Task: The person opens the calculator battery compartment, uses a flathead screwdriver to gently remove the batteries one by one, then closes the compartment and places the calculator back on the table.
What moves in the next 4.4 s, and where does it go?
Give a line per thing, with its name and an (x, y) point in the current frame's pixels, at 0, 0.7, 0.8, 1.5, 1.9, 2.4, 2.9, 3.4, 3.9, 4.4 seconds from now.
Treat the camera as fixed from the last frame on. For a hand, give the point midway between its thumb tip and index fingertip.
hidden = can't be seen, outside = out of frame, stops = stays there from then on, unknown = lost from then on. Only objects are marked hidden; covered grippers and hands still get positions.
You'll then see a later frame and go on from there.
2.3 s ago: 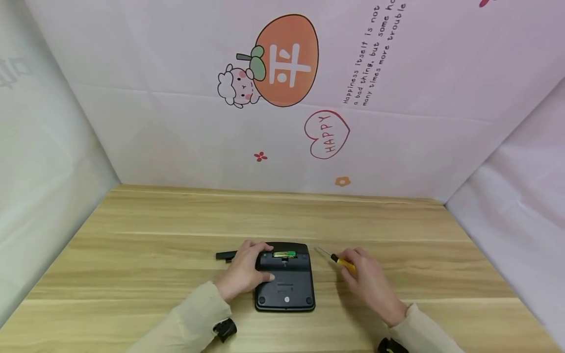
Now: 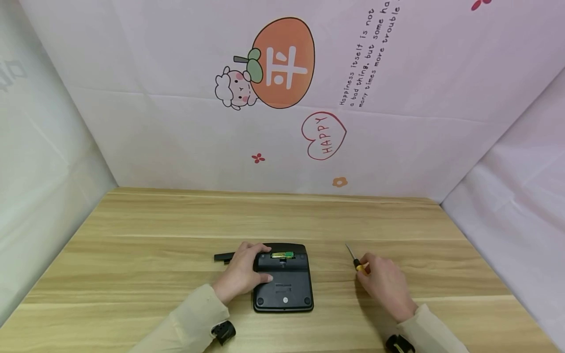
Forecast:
right hand: (366, 270) (365, 268) (364, 267) (345, 265) (330, 261) (313, 267) (305, 271) stops

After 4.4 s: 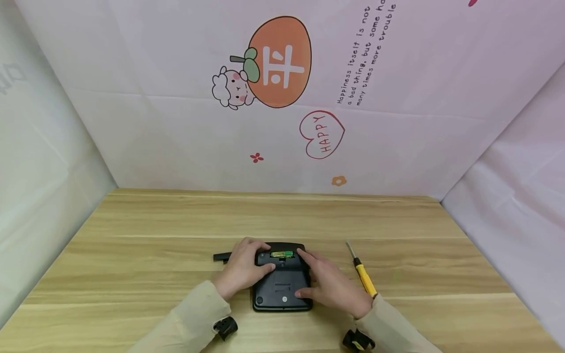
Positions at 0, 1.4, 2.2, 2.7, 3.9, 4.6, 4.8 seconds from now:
green and gold battery: (282, 254) (285, 254) (283, 249) (280, 243) (239, 266) (235, 269) (235, 269)
left hand: (278, 258) (297, 255) (296, 250) (291, 244) (247, 270) (241, 275) (242, 275)

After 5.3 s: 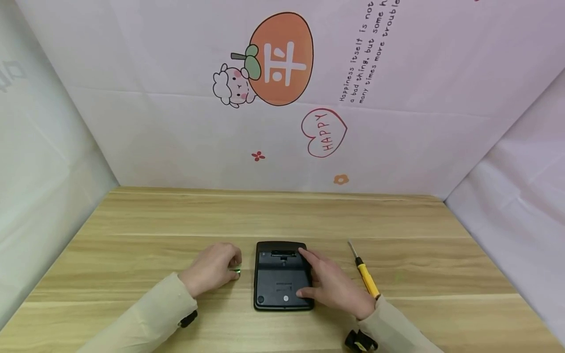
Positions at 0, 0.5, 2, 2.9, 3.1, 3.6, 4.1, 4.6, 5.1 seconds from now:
black plastic battery cover: hidden hidden (230, 254) (240, 248) (244, 247) (258, 244) (279, 246) (286, 252) (289, 253)
left hand: (244, 273) (243, 275) (235, 261) (244, 253) (250, 252) (264, 250) (281, 251) (290, 255) (293, 257)

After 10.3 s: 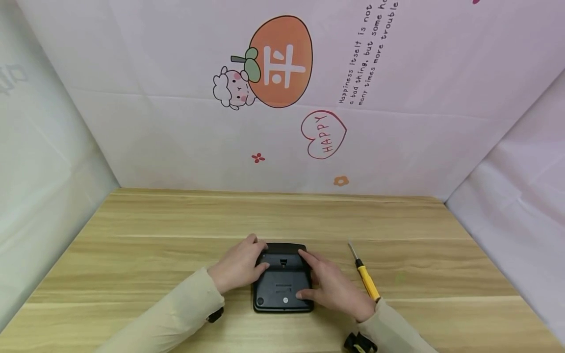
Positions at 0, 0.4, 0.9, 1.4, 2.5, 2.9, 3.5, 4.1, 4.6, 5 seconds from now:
black desktop calculator: (283, 278) (283, 278) (283, 278) (283, 277) (286, 274) (286, 272) (282, 270) (281, 260) (285, 256) (286, 253)
left hand: (274, 256) (273, 259) (273, 259) (275, 253) (269, 240) (275, 247) (283, 253) (289, 247) (296, 250) (291, 246)
right hand: (303, 272) (303, 272) (301, 273) (298, 268) (299, 256) (299, 254) (294, 253) (294, 245) (297, 244) (300, 243)

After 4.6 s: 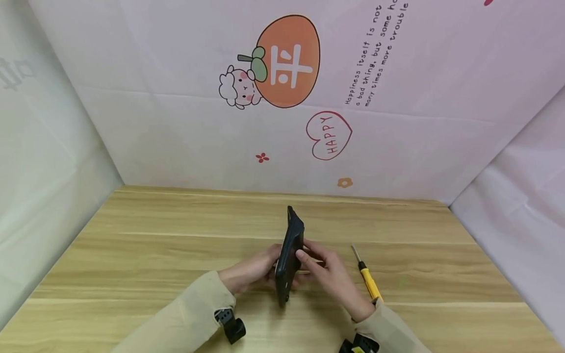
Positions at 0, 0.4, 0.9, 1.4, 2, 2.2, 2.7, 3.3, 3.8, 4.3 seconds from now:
left hand: (299, 252) (295, 247) (288, 249) (282, 249) (276, 248) (275, 247) (275, 249) (275, 253) stops
right hand: (301, 245) (304, 244) (313, 238) (317, 236) (321, 239) (323, 241) (322, 245) (319, 251) (320, 255) (320, 256)

